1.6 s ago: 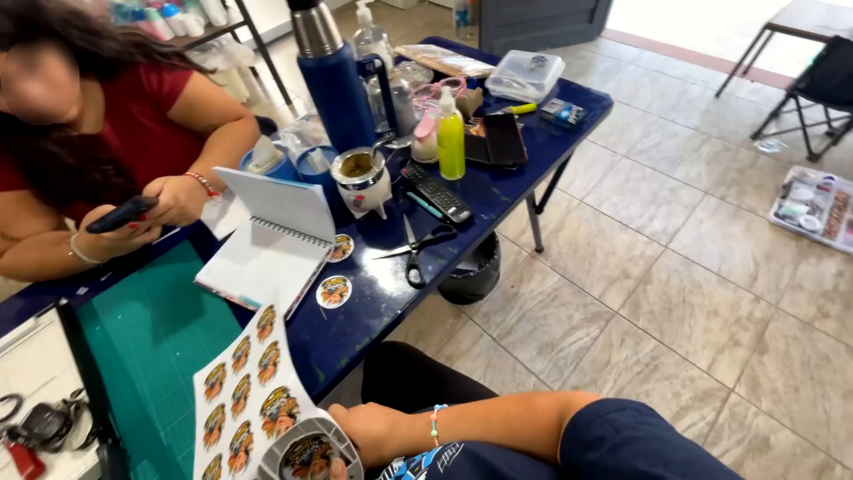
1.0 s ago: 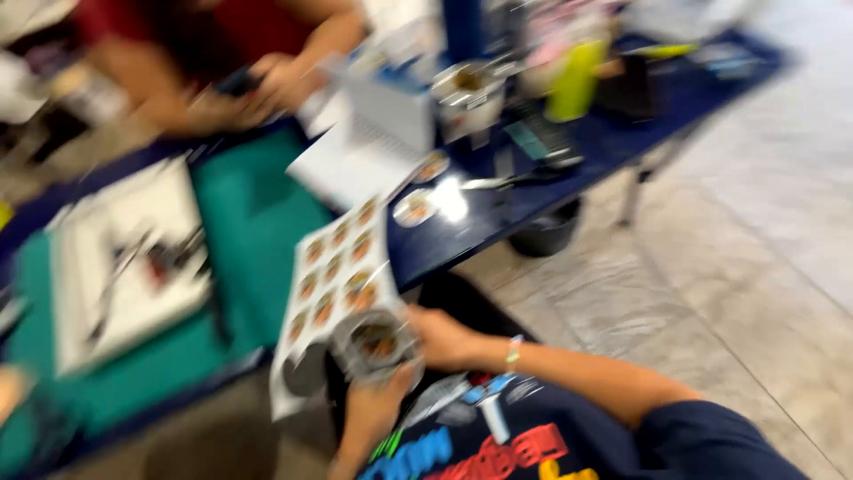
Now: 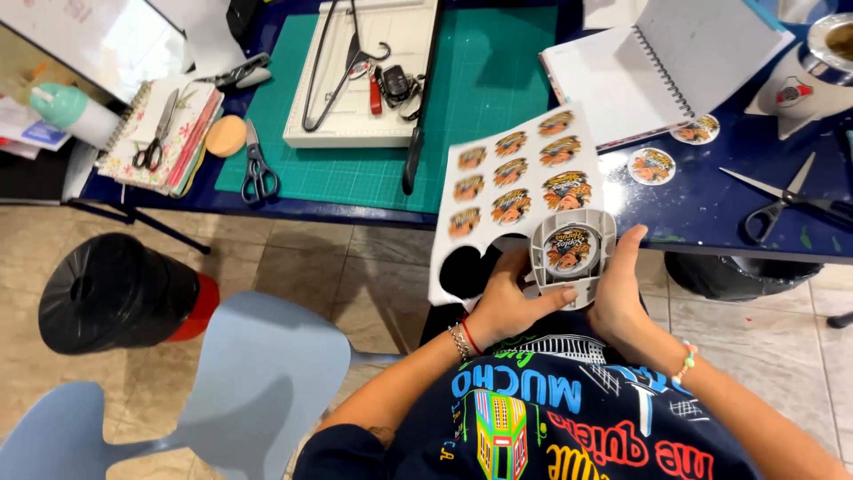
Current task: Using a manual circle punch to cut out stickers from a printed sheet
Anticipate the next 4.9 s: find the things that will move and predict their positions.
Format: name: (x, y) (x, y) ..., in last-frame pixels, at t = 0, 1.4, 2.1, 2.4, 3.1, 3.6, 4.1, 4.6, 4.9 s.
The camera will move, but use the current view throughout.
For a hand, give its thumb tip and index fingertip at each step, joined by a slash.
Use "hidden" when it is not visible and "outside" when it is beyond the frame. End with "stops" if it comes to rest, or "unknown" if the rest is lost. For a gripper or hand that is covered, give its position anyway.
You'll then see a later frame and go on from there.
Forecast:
printed sticker sheet: (513, 187) (531, 140) (487, 136) (492, 136) (499, 120) (572, 39) (517, 93) stops
white and grey circle punch: (570, 256) (575, 192) (537, 202) (541, 199) (526, 181) (516, 168) stops
round cut-out sticker: (569, 249) (575, 191) (536, 199) (540, 193) (528, 176) (519, 164) stops
left hand: (579, 290)/(545, 248) (595, 228)/(565, 181) (557, 235)/(527, 198) (548, 229)/(521, 190) (497, 182)/(492, 171) (504, 193)/(479, 159) (489, 184)/(483, 158) stops
right hand: (642, 216)/(572, 225) (647, 135)/(573, 150) (561, 215)/(554, 202) (554, 230)/(554, 211) (576, 240)/(578, 218) (611, 199)/(623, 173) (605, 240)/(597, 227) (585, 209)/(592, 179) (561, 183)/(570, 166)

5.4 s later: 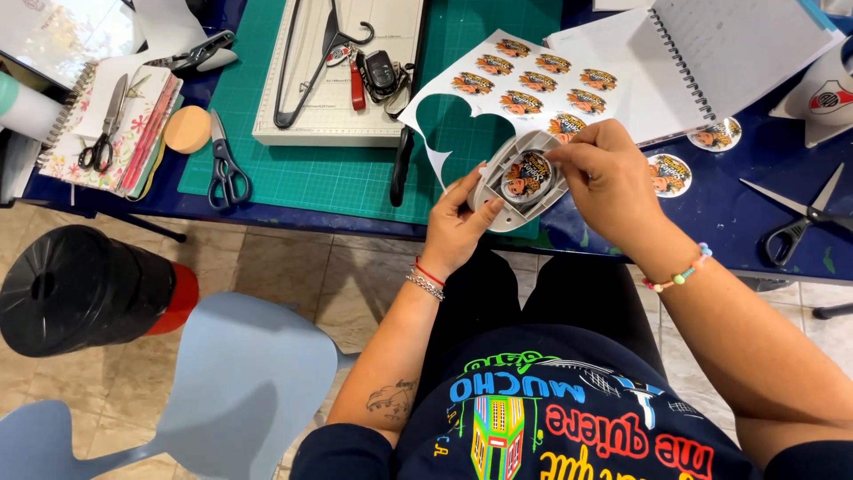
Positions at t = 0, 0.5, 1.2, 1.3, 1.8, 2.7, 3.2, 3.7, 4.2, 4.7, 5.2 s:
round cut-out sticker: (526, 176) (526, 176) (526, 176) (526, 176) (528, 175) (527, 174) (525, 175) (526, 174) (530, 181) (650, 161) (663, 182)
right hand: (563, 158)/(551, 155) (551, 149)/(541, 150) (551, 159)/(543, 157) (552, 159)/(544, 157) (551, 154)/(546, 155) (548, 155)/(541, 156) (545, 151)/(540, 151) (541, 143)/(536, 148) (560, 164)/(546, 163) (672, 154)/(673, 148) (634, 223)/(633, 206)

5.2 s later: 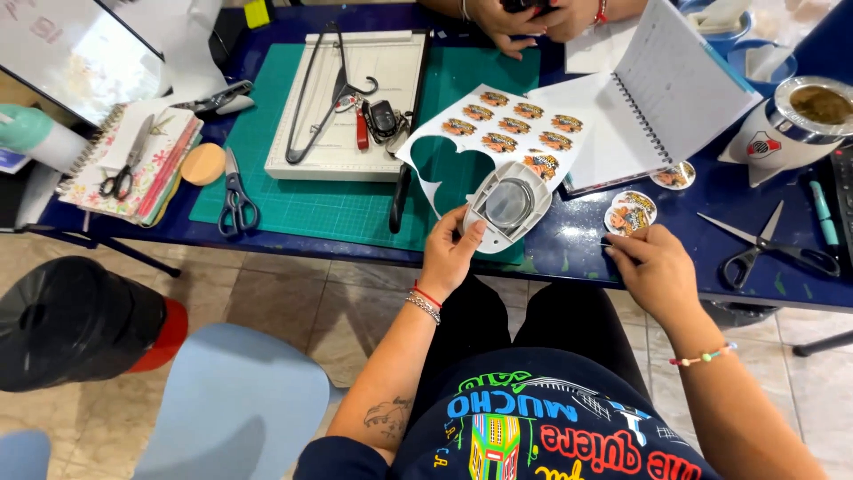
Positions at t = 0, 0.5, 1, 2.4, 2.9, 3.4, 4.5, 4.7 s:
printed sticker sheet: (500, 136) (511, 151) (491, 173) (461, 157) (446, 168) (456, 166) (459, 140) (446, 142)
white and grey circle punch: (508, 205) (524, 219) (516, 236) (511, 211) (511, 232) (518, 219) (532, 224) (530, 227)
left hand: (481, 224)/(479, 210) (497, 239)/(491, 223) (501, 237)/(470, 243) (490, 222)/(468, 234) (500, 235)/(469, 229) (507, 217)/(482, 211) (488, 221)/(513, 199) (498, 204)/(498, 219)
right hand: (612, 251)/(610, 236) (537, 225)/(538, 218) (508, 234)/(517, 220) (486, 212)/(510, 191) (502, 235)/(509, 206) (506, 223)/(523, 202) (531, 233)/(550, 205) (530, 240)/(548, 210)

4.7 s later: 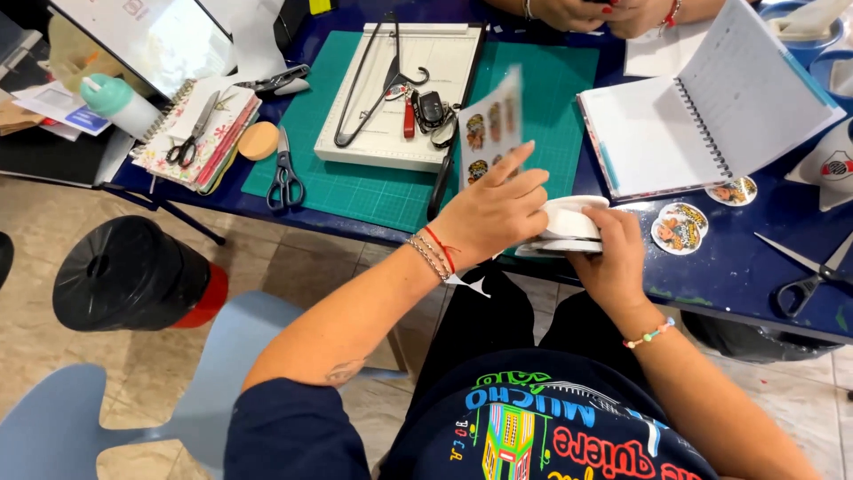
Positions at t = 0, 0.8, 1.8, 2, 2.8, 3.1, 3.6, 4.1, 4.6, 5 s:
printed sticker sheet: (490, 133) (471, 123) (595, 118) (568, 97) (548, 146) (542, 162) (528, 155) (523, 154) (537, 132) (526, 133)
white and grey circle punch: (566, 227) (565, 233) (558, 237) (556, 238) (542, 249) (539, 247) (537, 242) (532, 241) (532, 232) (510, 255)
left hand: (537, 199)/(535, 214) (538, 182)/(535, 221) (668, 232)/(658, 233) (651, 161)/(666, 150) (525, 206)/(505, 234) (513, 207)/(508, 214) (503, 207)/(502, 210) (545, 221)/(500, 202) (520, 205)/(498, 199) (409, 212)/(469, 208)
right hand: (566, 240)/(588, 210) (544, 246)/(577, 205) (553, 246)/(577, 223) (551, 247)/(579, 215) (565, 248)/(566, 227) (567, 239)/(563, 235) (572, 223)/(559, 222) (564, 224)/(558, 220) (586, 192)/(571, 198) (609, 195)/(594, 201)

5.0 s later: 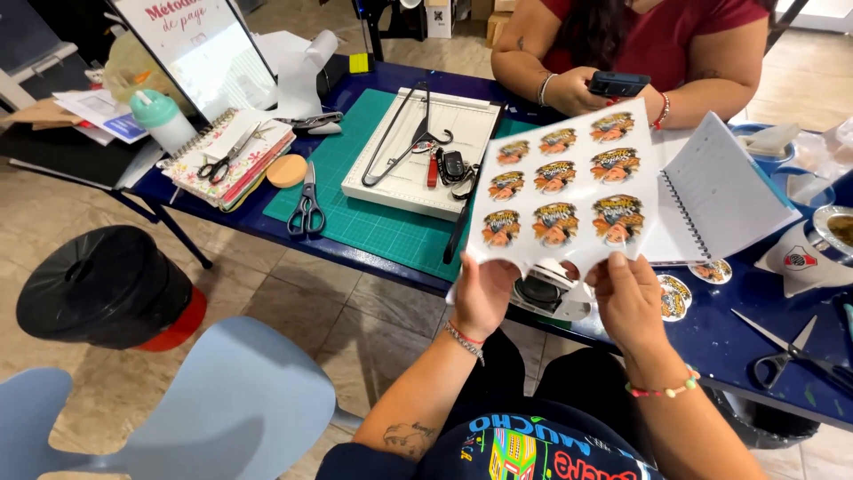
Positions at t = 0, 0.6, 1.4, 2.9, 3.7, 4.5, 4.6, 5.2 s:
printed sticker sheet: (557, 193) (565, 294) (527, 306) (534, 294) (556, 304) (553, 306) (557, 313) (562, 311)
black-handled scissors: (789, 352) (789, 352) (800, 358) (671, 443) (663, 411) (665, 406) (671, 403) (662, 394)
white scrap strip with punched holes: hidden hidden hidden (640, 303) (662, 313) (658, 319) (663, 330) (669, 330)
left hand: (460, 243)/(513, 247) (426, 276)/(486, 263) (473, 315)/(480, 298) (475, 308)/(484, 283) (498, 314)/(508, 291) (502, 315)/(512, 295) (504, 319)/(514, 302) (512, 317)/(523, 297)
right hand: (617, 258)/(603, 261) (673, 324)/(661, 341) (783, 369)/(815, 391) (674, 476)/(639, 417) (658, 440)/(639, 406) (662, 436)/(638, 414) (670, 429)/(657, 434) (648, 417)/(660, 436)

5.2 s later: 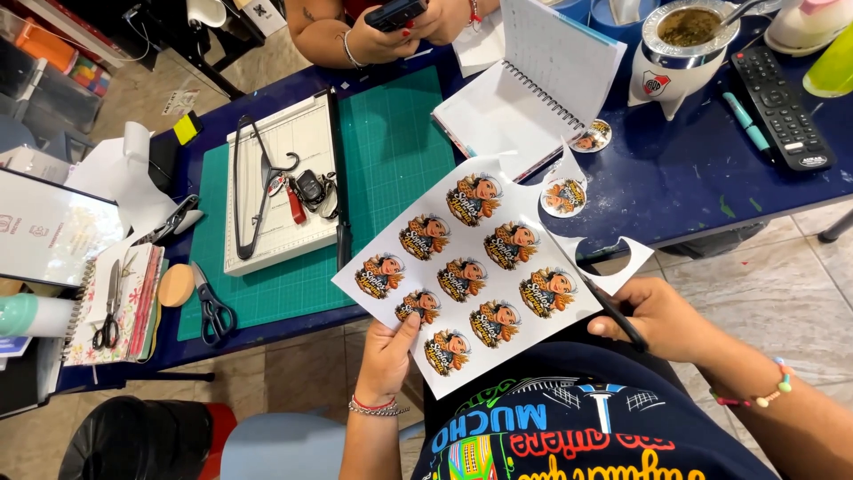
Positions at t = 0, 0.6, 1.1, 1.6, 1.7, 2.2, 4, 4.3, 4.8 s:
printed sticker sheet: (461, 279) (464, 281) (479, 290) (491, 297) (489, 297) (490, 305) hidden (417, 287) (322, 320)
black-handled scissors: (596, 293) (591, 296) (592, 290) (597, 289) (596, 289) (593, 288) (695, 163) (675, 162) (648, 177)
white scrap strip with punched holes: (562, 237) (567, 244) (583, 219) (605, 222) (604, 222) (606, 223) (652, 139) (652, 129) (652, 129)
left hand: (417, 317)/(420, 288) (413, 316)/(414, 282) (425, 323)/(435, 298) (435, 327)/(448, 306) stops
right hand: (591, 325)/(612, 333) (587, 334)/(584, 330) (582, 318)/(571, 303) (574, 319)/(565, 301) (573, 317)/(564, 297) (568, 310)/(560, 286) (678, 201)/(710, 160) (707, 194)/(709, 157) (528, 264)/(524, 216)

